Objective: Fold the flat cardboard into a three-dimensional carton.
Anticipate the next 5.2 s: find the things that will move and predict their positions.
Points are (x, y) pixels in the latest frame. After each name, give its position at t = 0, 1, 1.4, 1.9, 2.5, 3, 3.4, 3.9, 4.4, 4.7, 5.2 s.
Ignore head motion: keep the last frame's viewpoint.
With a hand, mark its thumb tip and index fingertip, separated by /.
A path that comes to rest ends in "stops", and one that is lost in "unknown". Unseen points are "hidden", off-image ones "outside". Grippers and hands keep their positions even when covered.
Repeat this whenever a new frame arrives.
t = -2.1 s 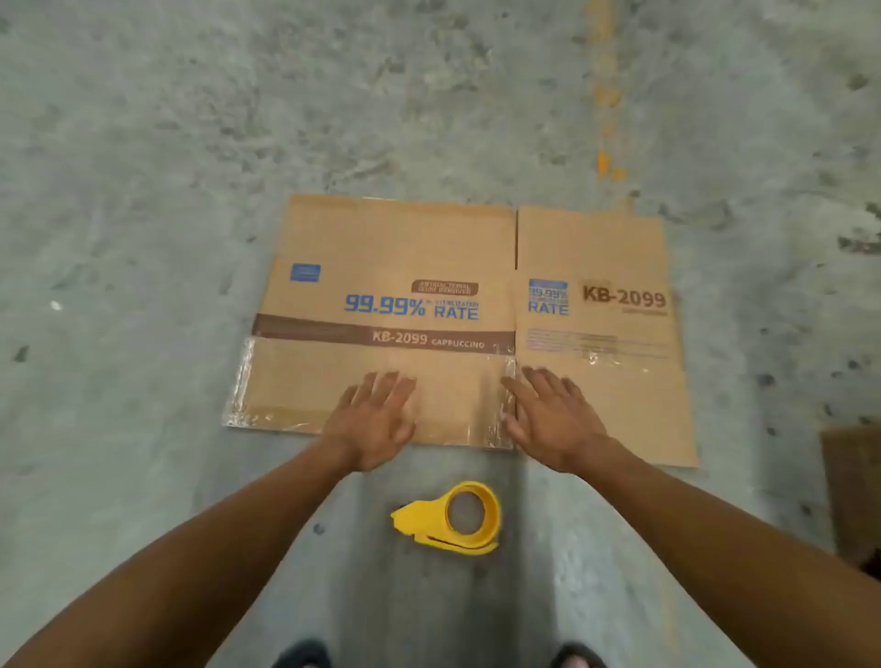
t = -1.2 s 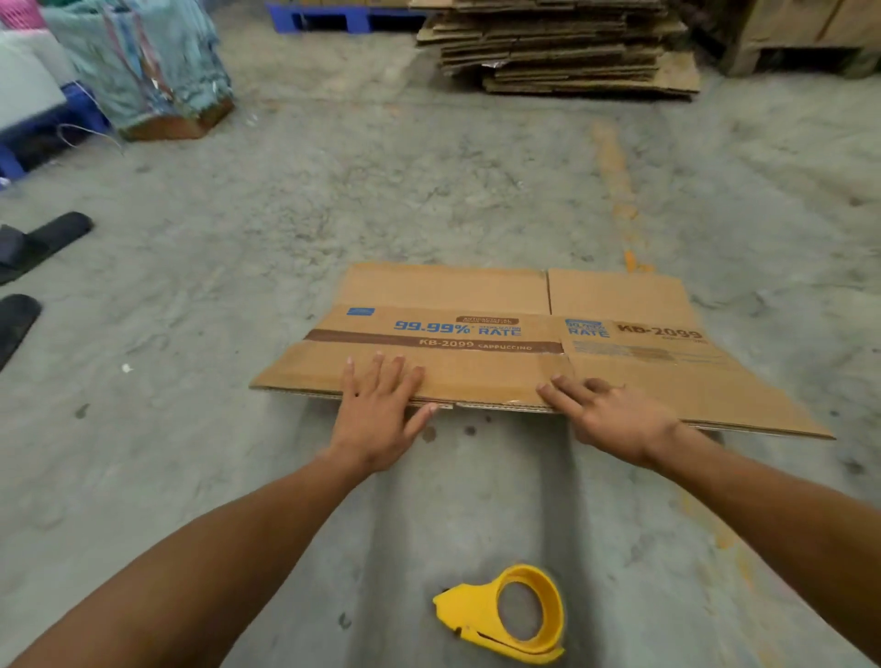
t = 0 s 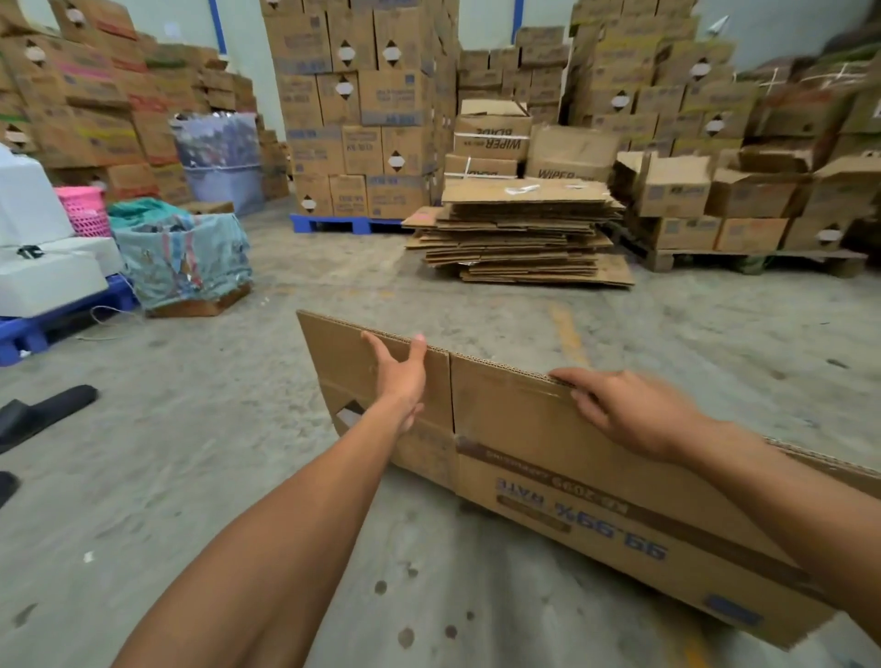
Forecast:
brown cardboard carton: (537, 475) (588, 446) (539, 458) (533, 476) (523, 466) (537, 467) (536, 468) (539, 462) (535, 436) (553, 463) (552, 483)
left hand: (423, 331)/(364, 328) (415, 318)/(384, 298) (355, 329)/(381, 301) (397, 353)/(373, 310) (390, 392)/(354, 324) (405, 355)/(357, 321) (400, 368)/(368, 319) (400, 369)/(366, 323) (406, 371)/(379, 324) (395, 367)/(377, 320) (397, 387)/(396, 339)
right hand: (568, 387)/(545, 364) (697, 353)/(656, 334) (730, 335)/(710, 327) (720, 419)/(756, 375) (697, 375)/(735, 344) (652, 338)/(654, 314) (620, 322)/(647, 303) (572, 325)/(567, 298) (551, 322)/(560, 289) (566, 293)/(567, 292) (559, 288)/(563, 296)

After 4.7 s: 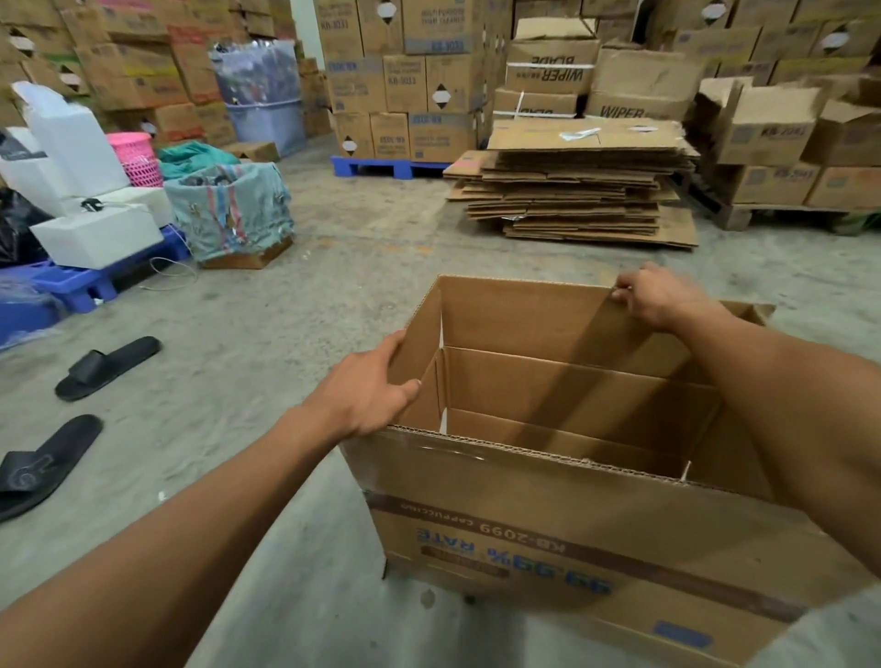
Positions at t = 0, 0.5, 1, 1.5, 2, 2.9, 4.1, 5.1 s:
brown cardboard carton: (578, 468) (574, 488) (574, 483) (571, 492) (576, 493) (576, 519) (534, 515) (514, 520)
left hand: (420, 375)/(405, 322) (421, 398)/(423, 343) (452, 449)/(427, 389) (453, 521)/(446, 464) (472, 514)/(468, 453) (465, 497)/(480, 487) (440, 459)/(415, 419) (417, 478)/(395, 426)
right hand: (612, 289)/(613, 286) (604, 283)/(608, 290) (686, 370)/(721, 311) (645, 462)/(652, 432) (669, 437)/(664, 428) (665, 432)/(686, 472) (659, 461)/(669, 434) (607, 488)/(627, 453)

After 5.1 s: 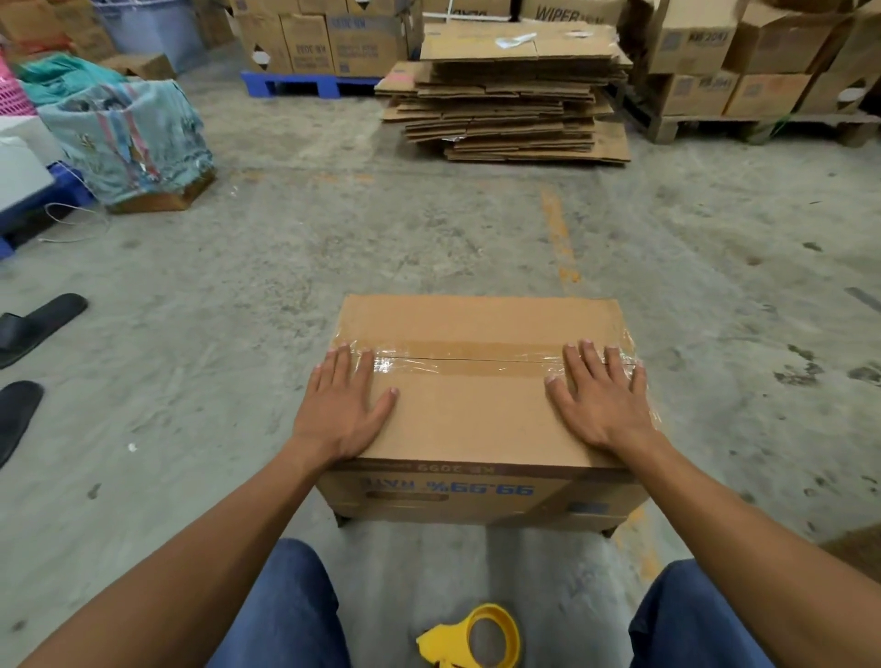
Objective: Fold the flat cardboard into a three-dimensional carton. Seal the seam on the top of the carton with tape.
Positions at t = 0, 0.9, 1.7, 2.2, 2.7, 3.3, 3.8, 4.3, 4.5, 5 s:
brown cardboard carton: (479, 413) (499, 395) (494, 417) (475, 399) (489, 412) stops
yellow tape dispenser: (472, 639) (454, 634) (385, 382) (430, 327) (493, 324) (550, 343) (581, 366) (537, 397) (502, 394) (434, 346)
left hand: (392, 387)/(365, 346) (393, 386)/(368, 347) (389, 396)/(370, 349) (391, 323)/(383, 319) (465, 295)/(480, 322) (513, 314)/(517, 321) (531, 331)/(526, 338) (399, 331)/(404, 334) (347, 322)/(348, 326) (314, 334)/(319, 330)
right hand: (555, 374)/(570, 346) outside/(433, 611) (414, 379)/(387, 359) (495, 287)/(458, 274) (546, 273)/(500, 260) (595, 279)/(540, 261) (606, 295)/(551, 275) (540, 329)/(503, 314) (504, 323)/(471, 311) (431, 311)/(412, 302)

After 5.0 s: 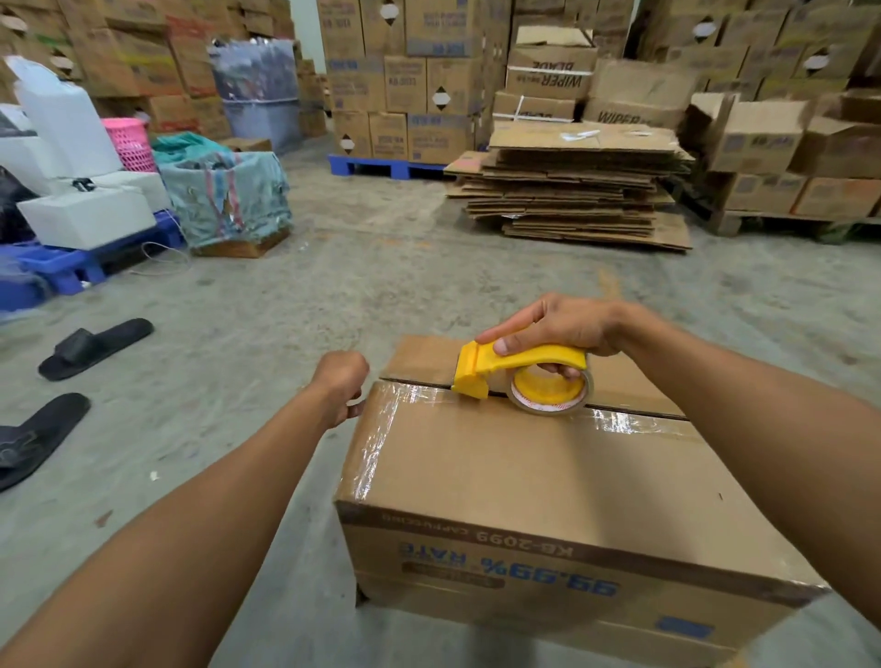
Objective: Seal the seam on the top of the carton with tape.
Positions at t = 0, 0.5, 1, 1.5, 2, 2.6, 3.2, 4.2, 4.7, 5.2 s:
brown cardboard carton: (557, 489) (557, 489) (555, 483) (559, 486) (575, 483) (567, 489) (568, 488) (562, 481) (555, 479) (561, 472)
yellow tape dispenser: (526, 375) (517, 391) (518, 393) (515, 393) (578, 398) (615, 406) (702, 415) (797, 424) (805, 426) outside
left hand: (364, 370)/(370, 366) (360, 386)/(364, 384) (376, 407)/(392, 413) (427, 393)/(432, 356) (442, 405)/(437, 367) (544, 432)/(532, 386) (555, 431)/(537, 384) (624, 442)/(609, 392) (715, 455)/(690, 402) (727, 456)/(692, 404)
right hand: (500, 352)/(479, 343) (488, 372)/(471, 364) (490, 371)/(472, 363) (482, 376)/(467, 370) (545, 384)/(525, 379) (581, 391)/(560, 385) (671, 401)/(638, 390) (757, 409)/(719, 396) (769, 409)/(733, 399) (879, 429)/(835, 415)

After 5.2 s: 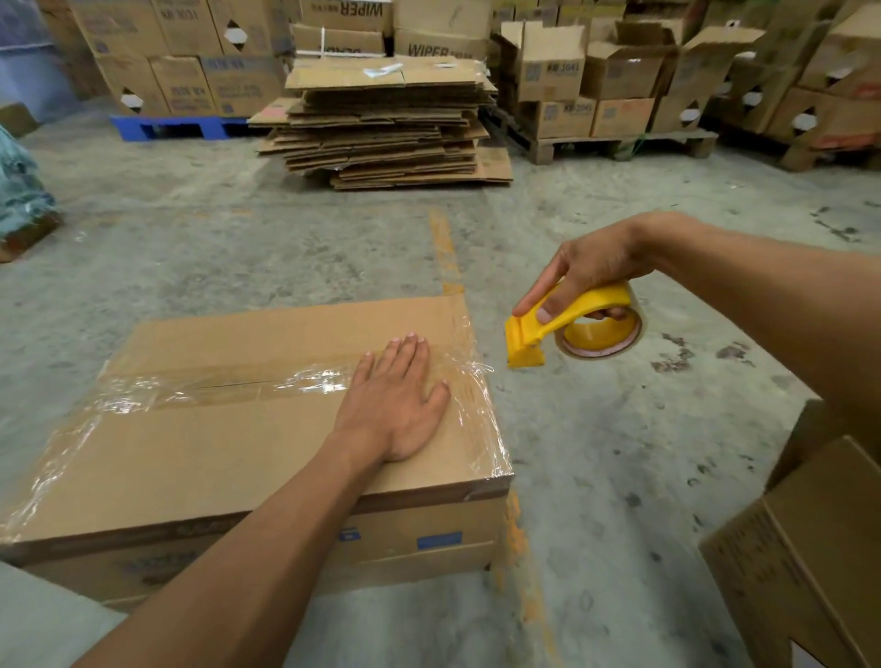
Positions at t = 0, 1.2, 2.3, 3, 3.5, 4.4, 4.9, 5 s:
brown cardboard carton: (268, 441) (281, 444) (295, 433) (301, 427) stops
yellow tape dispenser: (575, 325) (526, 371) (555, 406) (573, 389) (591, 400) (596, 423) (558, 422) (550, 424)
left hand: (441, 378)/(421, 334) (470, 385)/(464, 340) (494, 373)/(474, 389) (521, 295)/(494, 354) (514, 348)/(521, 370) (512, 376)/(508, 385) (481, 382)/(476, 388) (466, 378)/(467, 375)
right hand: (542, 322)/(520, 317) (500, 373)/(487, 344) (548, 372)/(557, 354) (605, 337)/(587, 363) (627, 344)/(604, 374) (614, 364)/(572, 332) (560, 376)/(533, 347) (555, 378)/(525, 348)

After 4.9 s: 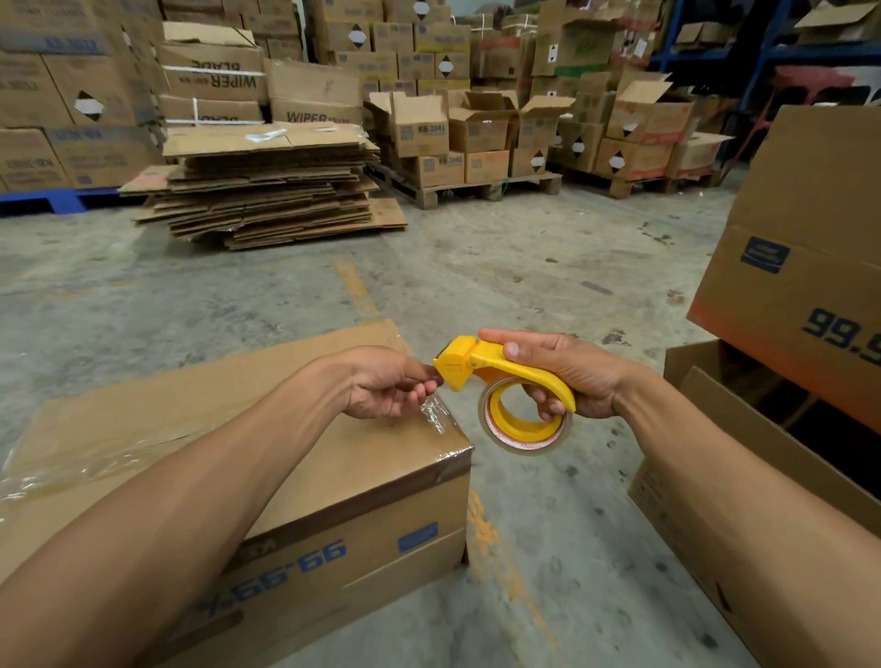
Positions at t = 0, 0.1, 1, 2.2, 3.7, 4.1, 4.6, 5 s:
brown cardboard carton: (248, 489) (248, 489) (248, 489) (248, 489) (257, 477) (251, 482) (260, 481) (267, 486)
yellow tape dispenser: (509, 390) (505, 390) (448, 363) (412, 370) (441, 437) (459, 458) (486, 504) (518, 550)
left hand: (438, 380)/(437, 383) (426, 379)/(428, 373) (387, 305)/(392, 307) (384, 314)/(359, 293) (400, 389)/(430, 369) (398, 390)/(433, 371) (425, 417)/(459, 393) (443, 424)/(475, 397)
right hand: (505, 352)/(477, 337) (502, 352)/(473, 336) (423, 325)/(421, 308) (387, 331)/(393, 312) (422, 389)/(413, 382) (433, 406)/(429, 393) (460, 451)/(456, 424) (497, 484)/(484, 459)

